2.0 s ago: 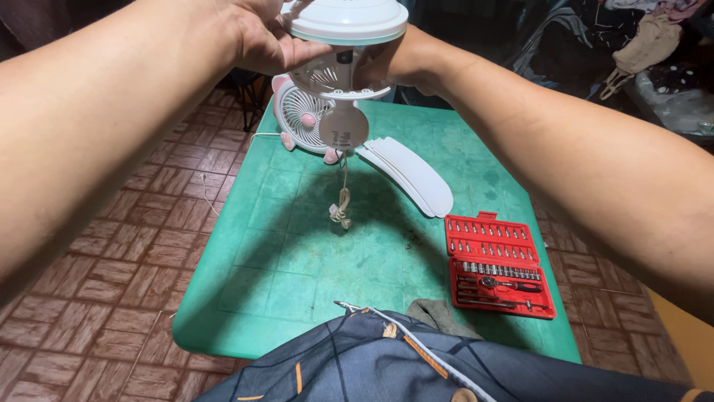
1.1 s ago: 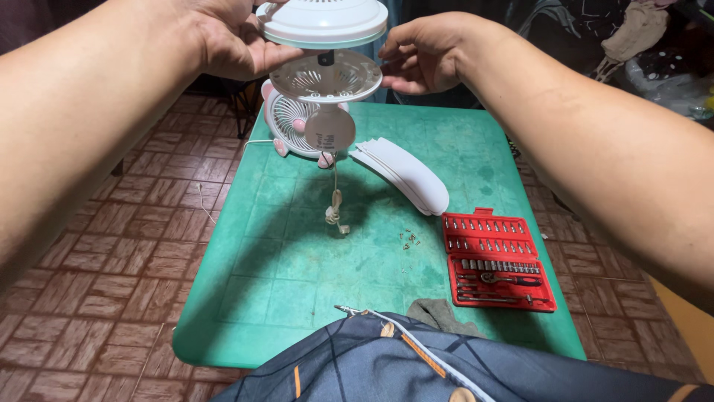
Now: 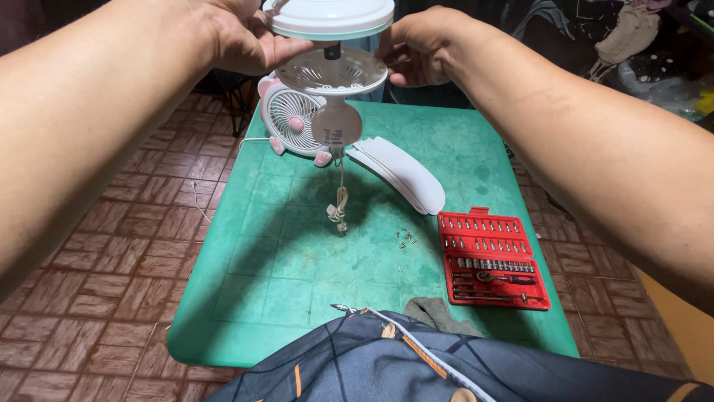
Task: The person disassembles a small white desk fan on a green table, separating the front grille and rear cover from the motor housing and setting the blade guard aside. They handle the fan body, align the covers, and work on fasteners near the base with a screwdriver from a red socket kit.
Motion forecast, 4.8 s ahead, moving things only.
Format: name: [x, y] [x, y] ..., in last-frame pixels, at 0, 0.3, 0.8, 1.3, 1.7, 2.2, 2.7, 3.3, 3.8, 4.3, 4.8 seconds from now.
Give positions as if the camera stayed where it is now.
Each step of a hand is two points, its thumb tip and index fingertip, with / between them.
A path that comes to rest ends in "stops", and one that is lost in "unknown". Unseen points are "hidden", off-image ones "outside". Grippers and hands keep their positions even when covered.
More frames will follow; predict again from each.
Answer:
white fan motor housing with stem and cord: [331, 41] [333, 42] [340, 76] [341, 75] [332, 70] [310, 78] [305, 123] [306, 185] [293, 145] [282, 144] [300, 195]
left hand: outside outside [313, 31]/[325, 55] [313, 29]/[326, 46] [302, 25]/[314, 49] [276, 34]/[285, 57] [271, 95]/[286, 104] [278, 169]/[291, 168] [256, 123]/[272, 126] [248, 125]/[265, 129] [274, 186]/[285, 184]
right hand: [372, 49]/[374, 53] [369, 49]/[373, 51] [369, 75]/[372, 81] [364, 71]/[369, 77] [371, 69]/[372, 81] [399, 78]/[395, 89] [388, 119]/[384, 122] [376, 195]/[374, 195] [295, 252]/[309, 240] [317, 227]/[312, 216] [342, 208]/[330, 218]

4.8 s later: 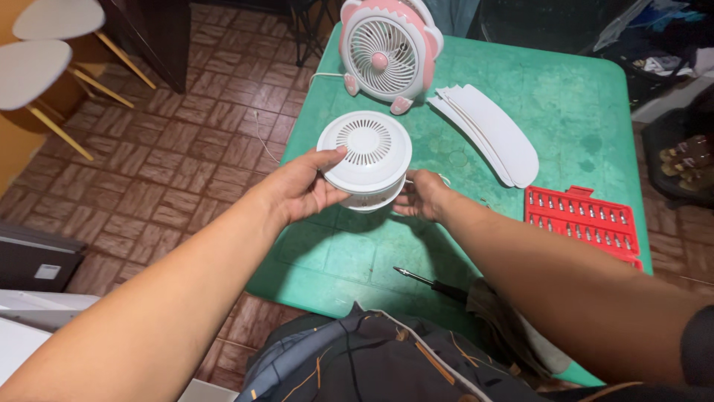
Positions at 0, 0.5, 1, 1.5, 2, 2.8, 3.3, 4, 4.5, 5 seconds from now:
white fan motor housing with stem and cord: [365, 157] [373, 154] [361, 150] [390, 125] [394, 140] [396, 167] [392, 183] stops
left hand: [342, 148]/[352, 144] [350, 146]/[361, 145] [337, 138]/[347, 139] [363, 112]/[370, 113] [368, 127]/[376, 128] [378, 159]/[386, 153] [375, 176]/[377, 167] [383, 180]/[382, 175] [380, 176]/[372, 180] [367, 170]/[364, 177]
right hand: [398, 169]/[386, 176] [433, 135]/[423, 133] [422, 137]/[416, 143] [381, 202]/[380, 188] [399, 205]/[395, 201] [426, 199]/[407, 211] [440, 190]/[432, 195] [430, 166]/[427, 168] stops

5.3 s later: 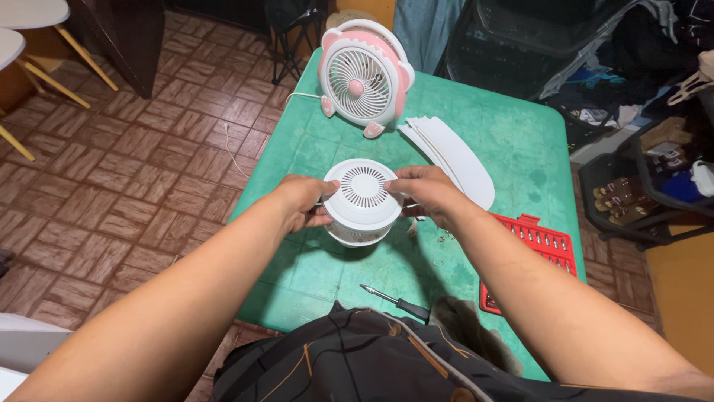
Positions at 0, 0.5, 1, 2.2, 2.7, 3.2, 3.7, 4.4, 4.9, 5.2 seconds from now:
left hand: [339, 183]/[336, 191] [339, 182]/[335, 189] [340, 183]/[326, 187] [310, 205]/[309, 211] [316, 214]/[325, 215] [318, 208]/[342, 217] [324, 208]/[348, 213] [330, 207]/[355, 211] [331, 197]/[356, 203] [332, 195]/[357, 201]

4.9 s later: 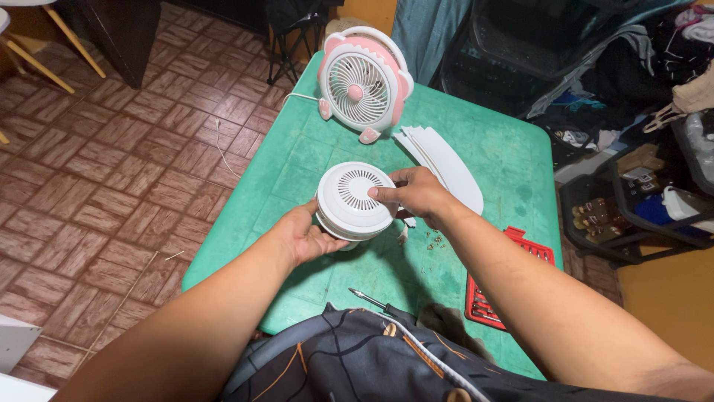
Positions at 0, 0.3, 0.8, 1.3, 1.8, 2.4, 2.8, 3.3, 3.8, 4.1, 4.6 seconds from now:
white fan motor housing with stem and cord: [356, 201] [356, 201] [355, 201] [355, 202] [358, 203] [360, 203] [359, 200] [359, 199] [362, 199] [381, 198] [394, 197]
left hand: [319, 196]/[344, 204] [320, 194]/[345, 201] [321, 195]/[343, 199] [319, 195]/[339, 200] [320, 193]/[341, 196] [334, 185]/[350, 194] [343, 186]/[348, 189] [343, 186]/[349, 187] [346, 185]/[354, 187] [369, 183]/[376, 186] [381, 180]/[390, 186]
right hand: [370, 192]/[377, 191] [370, 193]/[378, 191] [369, 193]/[377, 190] [370, 194]/[376, 191] [373, 195]/[378, 192] [374, 195]/[379, 189] [373, 191]/[379, 188] [374, 191]/[377, 187] [381, 233]/[386, 152] [404, 238]/[386, 153] [409, 235]/[407, 155]

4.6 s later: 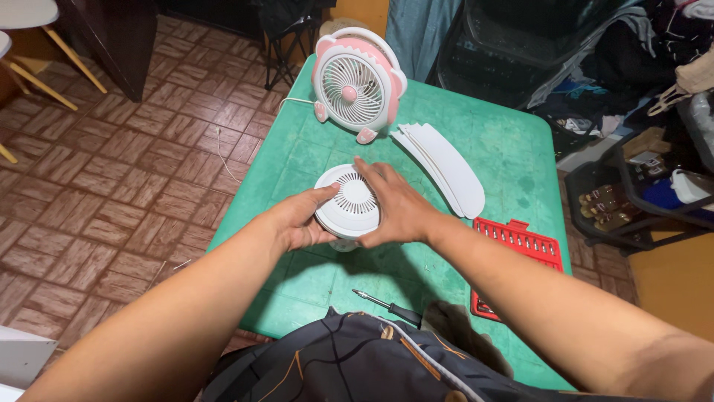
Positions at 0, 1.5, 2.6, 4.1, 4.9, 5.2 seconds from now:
white fan motor housing with stem and cord: [349, 203] [451, 79] outside hidden hidden outside
left hand: [336, 185]/[350, 191] [428, 26]/[440, 58] outside unknown
right hand: [364, 244]/[358, 158] [538, 97]/[497, 54] unknown

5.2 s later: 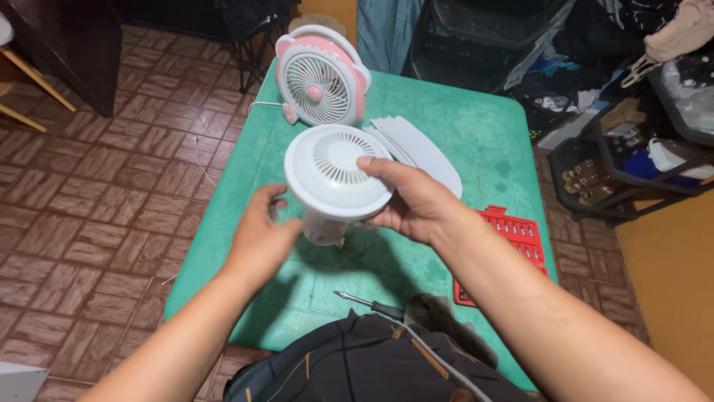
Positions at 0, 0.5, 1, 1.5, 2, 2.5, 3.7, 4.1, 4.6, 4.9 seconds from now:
white fan motor housing with stem and cord: [338, 175] [345, 96] [307, 85] [293, 31] [304, 41] [345, 60] [368, 148] [363, 143] [370, 159] [377, 152]
left hand: [299, 218]/[288, 187] [334, 137]/[331, 106] [285, 104]/[306, 93] [270, 45]/[303, 57] [273, 45]/[315, 71] [325, 93]/[345, 103] [364, 142]/[366, 159] [368, 140]/[375, 163] [390, 147]/[399, 172] [407, 133]/[416, 168]
right hand: [366, 161]/[352, 167] [382, 64]/[365, 92] [342, 52]/[331, 99] outside/[337, 6] outside/[317, 3] [376, 14]/[357, 35] [386, 103]/[356, 143] [377, 109]/[347, 151] [382, 131]/[351, 177] [392, 126]/[360, 169]

